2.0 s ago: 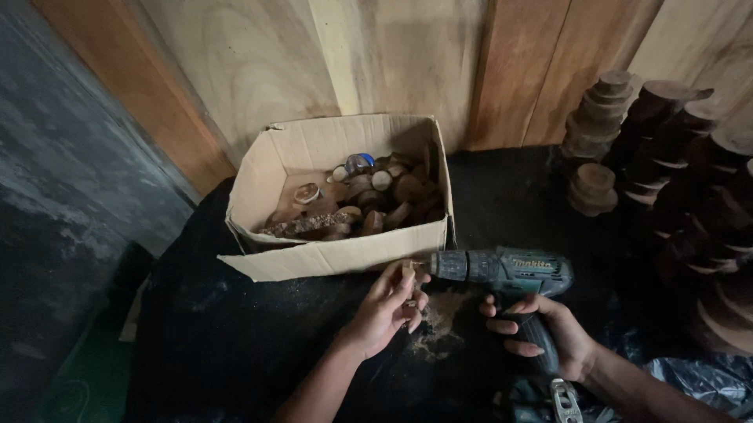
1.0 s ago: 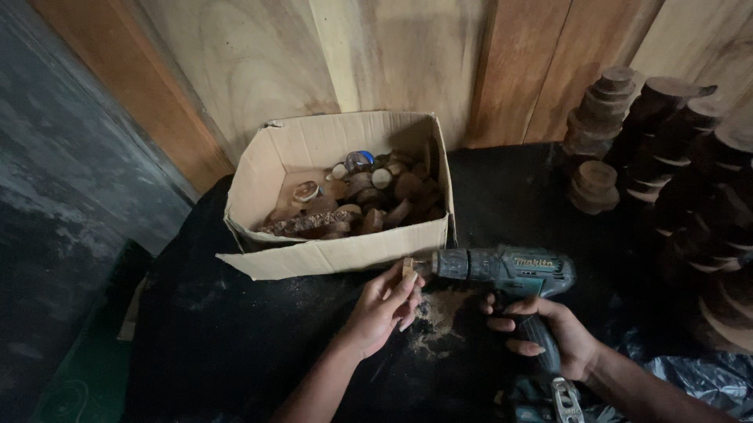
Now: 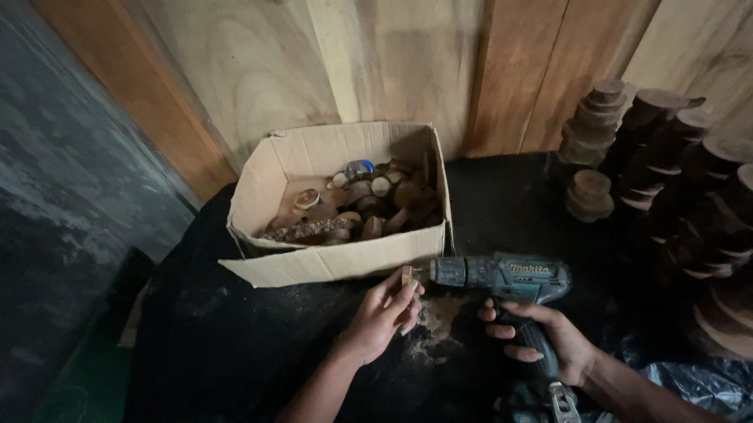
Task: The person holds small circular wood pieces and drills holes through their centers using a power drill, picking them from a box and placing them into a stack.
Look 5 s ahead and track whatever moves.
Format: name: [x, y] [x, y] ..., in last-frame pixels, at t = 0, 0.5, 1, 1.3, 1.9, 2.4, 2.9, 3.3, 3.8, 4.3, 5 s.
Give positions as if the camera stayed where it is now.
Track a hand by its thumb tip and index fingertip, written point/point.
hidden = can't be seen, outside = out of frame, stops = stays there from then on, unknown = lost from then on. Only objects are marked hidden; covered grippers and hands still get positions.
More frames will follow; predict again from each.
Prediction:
left hand: [414, 287]/[420, 289] [417, 292]/[426, 296] [420, 293]/[423, 290] [423, 297]/[425, 297] [423, 296]/[419, 297] [423, 297]/[418, 298] [422, 296]/[418, 297] [423, 295]/[414, 300] [426, 297]/[417, 304] stops
right hand: [507, 305]/[492, 307] [509, 315]/[493, 309] stops

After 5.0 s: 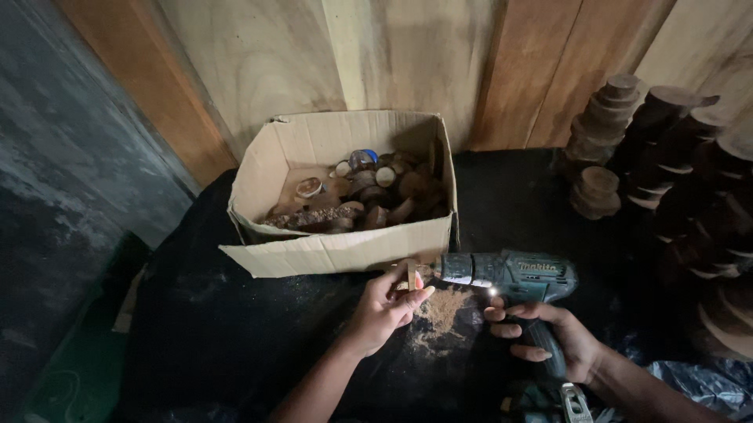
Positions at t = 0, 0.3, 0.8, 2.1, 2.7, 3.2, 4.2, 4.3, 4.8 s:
left hand: [430, 294]/[419, 297] [430, 292]/[418, 296] [430, 293]/[416, 296] [430, 294]/[418, 299] [431, 294]/[425, 292] [432, 293]/[416, 298] [429, 294]/[433, 277] [428, 294]/[432, 273] [430, 293]/[425, 290]

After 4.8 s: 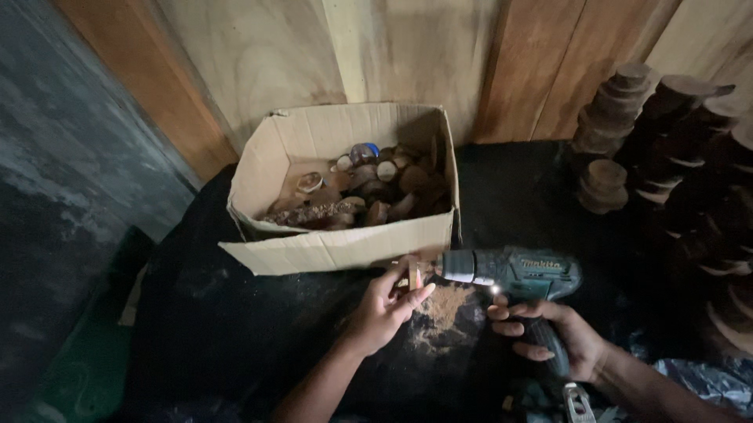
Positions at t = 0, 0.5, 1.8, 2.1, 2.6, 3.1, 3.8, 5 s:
left hand: [430, 291]/[426, 289] [430, 292]/[430, 286] [430, 294]/[432, 274] [431, 295]/[433, 277] [430, 295]/[431, 271] [431, 296]/[432, 280] stops
right hand: [517, 314]/[501, 305] [517, 314]/[507, 305] [519, 314]/[509, 304] [519, 313]/[509, 306] [518, 314]/[508, 305] [520, 313]/[509, 304] [518, 285]/[509, 311] [519, 307]/[514, 316]

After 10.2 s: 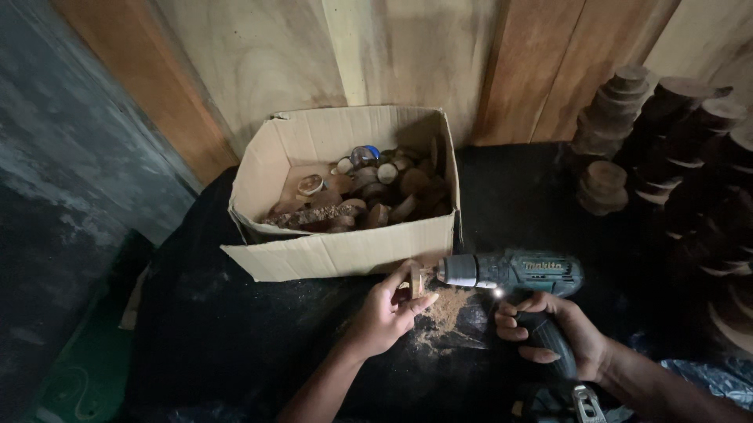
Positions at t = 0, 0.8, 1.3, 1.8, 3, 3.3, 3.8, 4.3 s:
left hand: [433, 299]/[435, 279] [433, 295]/[432, 263] [432, 294]/[431, 259] [432, 296]/[428, 258] [435, 298]/[435, 265] stops

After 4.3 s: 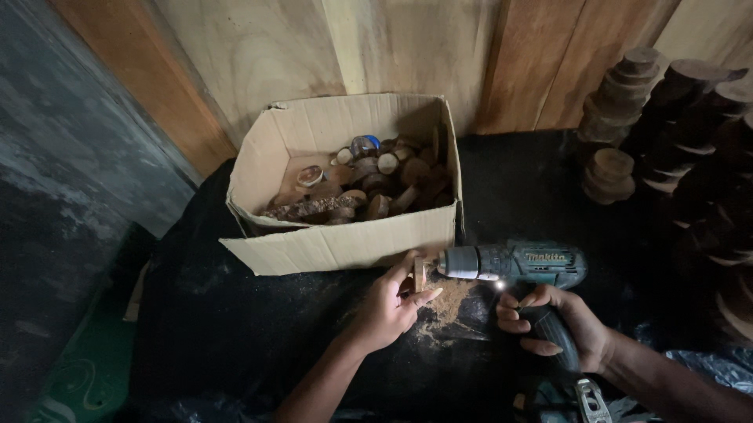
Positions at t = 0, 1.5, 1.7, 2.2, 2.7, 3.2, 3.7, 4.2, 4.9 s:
left hand: [438, 293]/[434, 254] [434, 289]/[427, 258] [434, 289]/[423, 253] [434, 290]/[427, 262] [434, 292]/[425, 259] [431, 290]/[429, 261] [431, 289]/[431, 259] [430, 291]/[430, 265] [434, 290]/[428, 288]
right hand: [526, 302]/[519, 306] [523, 304]/[495, 300] [522, 306]/[496, 303] [522, 307]/[494, 298] [527, 295]/[498, 301] [527, 291]/[502, 307] [527, 290]/[503, 305] stops

